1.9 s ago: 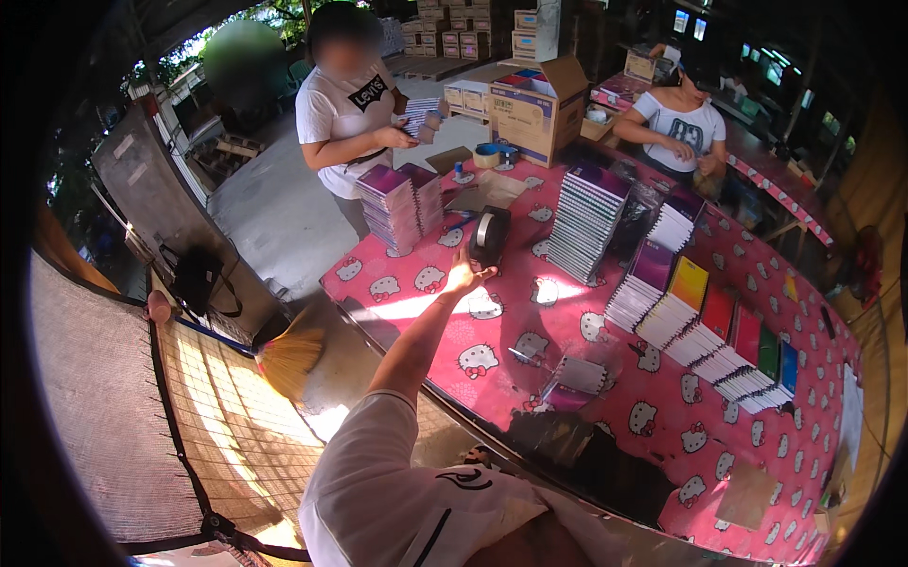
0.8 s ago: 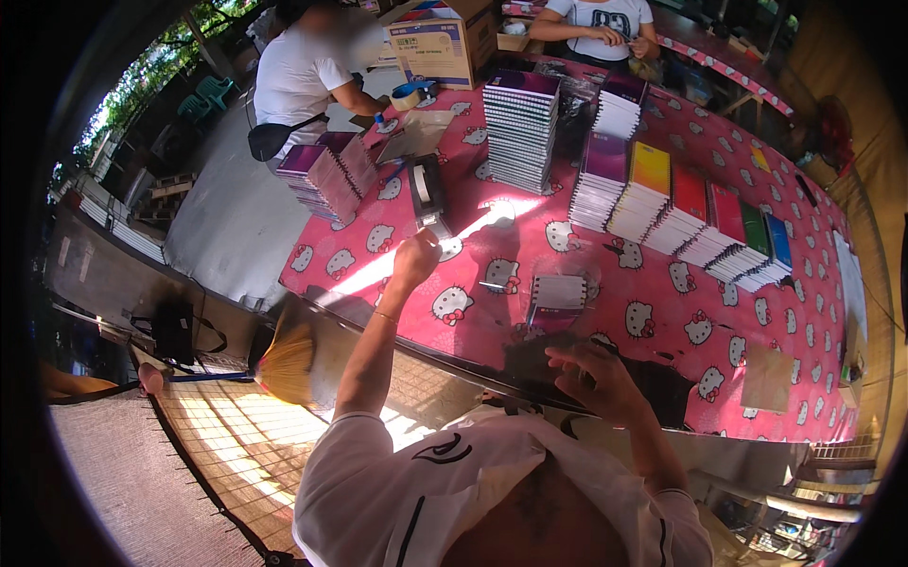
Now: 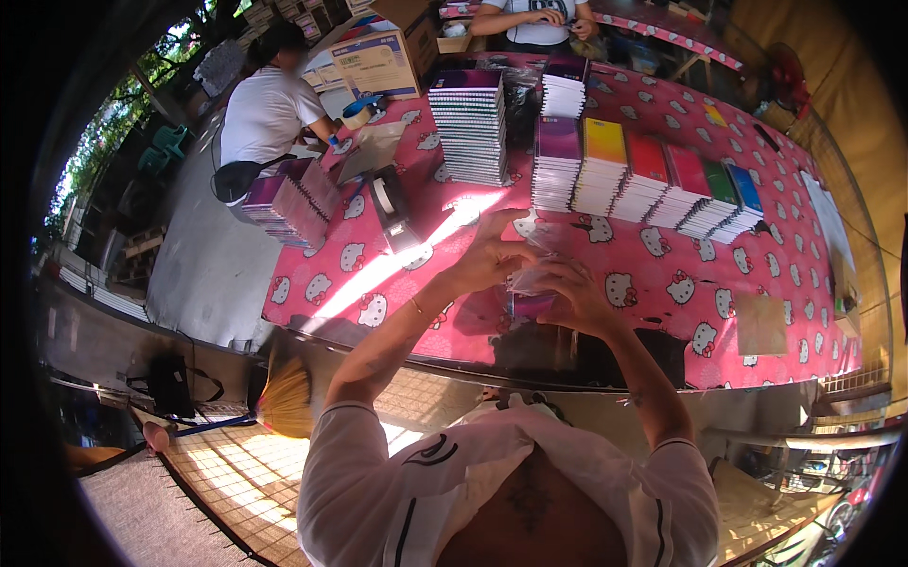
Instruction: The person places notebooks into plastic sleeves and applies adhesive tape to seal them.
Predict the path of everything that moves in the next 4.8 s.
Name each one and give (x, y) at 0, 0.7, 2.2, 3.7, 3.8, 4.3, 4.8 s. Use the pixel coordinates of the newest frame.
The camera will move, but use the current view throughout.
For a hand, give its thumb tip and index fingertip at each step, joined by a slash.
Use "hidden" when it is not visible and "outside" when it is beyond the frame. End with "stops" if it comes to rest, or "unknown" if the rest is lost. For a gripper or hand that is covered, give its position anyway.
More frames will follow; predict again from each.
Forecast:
left hand: (525, 267)/(532, 261) (527, 296)/(531, 265) (407, 222)/(392, 221) (545, 296)/(536, 245) (540, 296)/(530, 251) (537, 302)/(518, 256) (391, 219)/(388, 219)
right hand: (545, 313)/(547, 279) (541, 294)/(537, 266) (532, 272)/(536, 257) (550, 306)/(554, 298) (525, 342)/(527, 335) (548, 292)/(555, 263) (526, 301)/(529, 282)

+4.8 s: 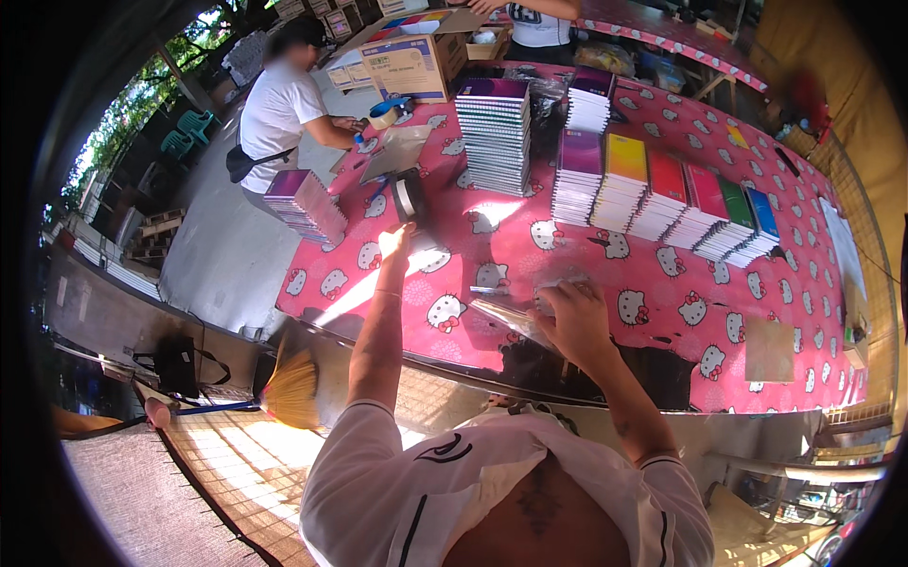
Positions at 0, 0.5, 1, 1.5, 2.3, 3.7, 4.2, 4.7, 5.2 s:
plastic-wrapped notebook bundle with purple cover: (556, 299) (560, 302) (569, 300) (572, 296) (571, 300) (575, 295) (578, 298) (578, 294) (380, 271)
left hand: (419, 220)/(416, 220) (481, 269)/(486, 261) (542, 292)/(552, 285) (578, 287)/(574, 237) (560, 289)/(565, 273) (419, 231)/(416, 232) (565, 287)/(561, 277) (550, 313)/(546, 274) (381, 282)/(359, 270)
right hand: (543, 311)/(547, 293) (540, 315)/(545, 295) (612, 292)/(610, 283) (567, 303)/(572, 268) (567, 298)/(582, 258) (576, 291)/(578, 266) (575, 294)/(583, 265) (573, 334)/(576, 329) (577, 337)/(580, 328)

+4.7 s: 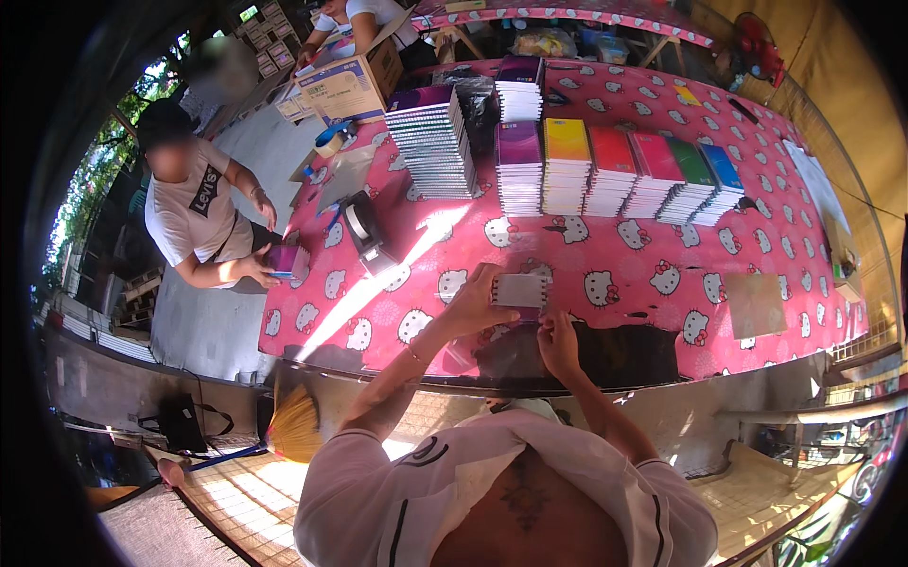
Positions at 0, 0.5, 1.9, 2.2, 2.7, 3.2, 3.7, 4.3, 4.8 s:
plastic-wrapped notebook bundle with purple cover: (519, 293) (333, 308) (297, 277) stops
blue spiral notebook: (721, 166) (721, 166) (755, 279) (804, 274) (804, 274) hidden hidden hidden hidden
green spiral notebook: (691, 162) (691, 162) (691, 162) (691, 162) (685, 232) (672, 300) (699, 287) hidden hidden
red spiral notebook: (611, 149) (611, 149) (611, 149) (612, 148) (690, 291) hidden hidden hidden hidden
pink spiral notebook: (654, 156) (654, 156) (654, 156) (654, 156) (654, 156) (690, 230) (672, 299) hidden hidden
yellow spiral notebook: (566, 140) (566, 140) (566, 140) (566, 140) (566, 140) (566, 140) (625, 171) (674, 296) (655, 296)
left hand: (513, 310)/(502, 272) (345, 310)/(321, 303) (652, 293)/(665, 275) (607, 180)/(613, 155) (666, 311)/(678, 285) (650, 258)/(668, 246) (620, 219)/(627, 204) (655, 323)/(671, 302) (505, 158)/(478, 165)
right hand: (543, 326)/(546, 320) (546, 329)/(547, 319) (692, 229)/(702, 204) (670, 208)/(667, 189) (703, 220)/(713, 196) (693, 294)/(689, 284) (666, 245)/(661, 235) (686, 294)/(696, 284) (678, 300)/(695, 287)

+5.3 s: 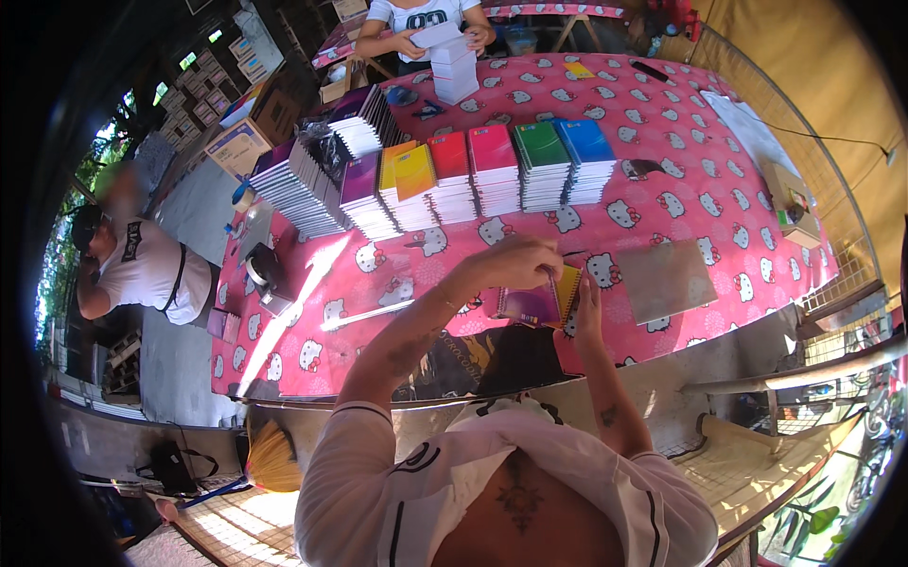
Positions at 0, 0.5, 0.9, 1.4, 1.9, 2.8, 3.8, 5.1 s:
blue spiral notebook: hidden hidden (479, 359) (477, 364) (478, 349) (394, 308) stops
yellow spiral notebook: (566, 293) (549, 282) hidden hidden hidden hidden hidden hidden
purple spiral notebook: (531, 301) (522, 299) (484, 325) (481, 330) hidden hidden hidden hidden
clear plastic sleeve: (375, 315) (375, 315) (375, 315) (375, 315) (375, 315) (375, 315) (384, 351) (387, 291)
left hand: (537, 270)/(557, 262) (506, 307)/(501, 283) (498, 360)/(486, 313) (491, 364)/(481, 310) (488, 363)/(468, 310) (384, 293)/(375, 313) (377, 375)/(374, 368) (396, 260)/(396, 251)
right hand: (580, 279)/(587, 271) (529, 289)/(534, 281) (528, 331)/(533, 291) (480, 361)/(507, 316) (474, 354)/(486, 313) (432, 304)/(436, 284) (428, 363)/(429, 356) (387, 352)/(380, 327)

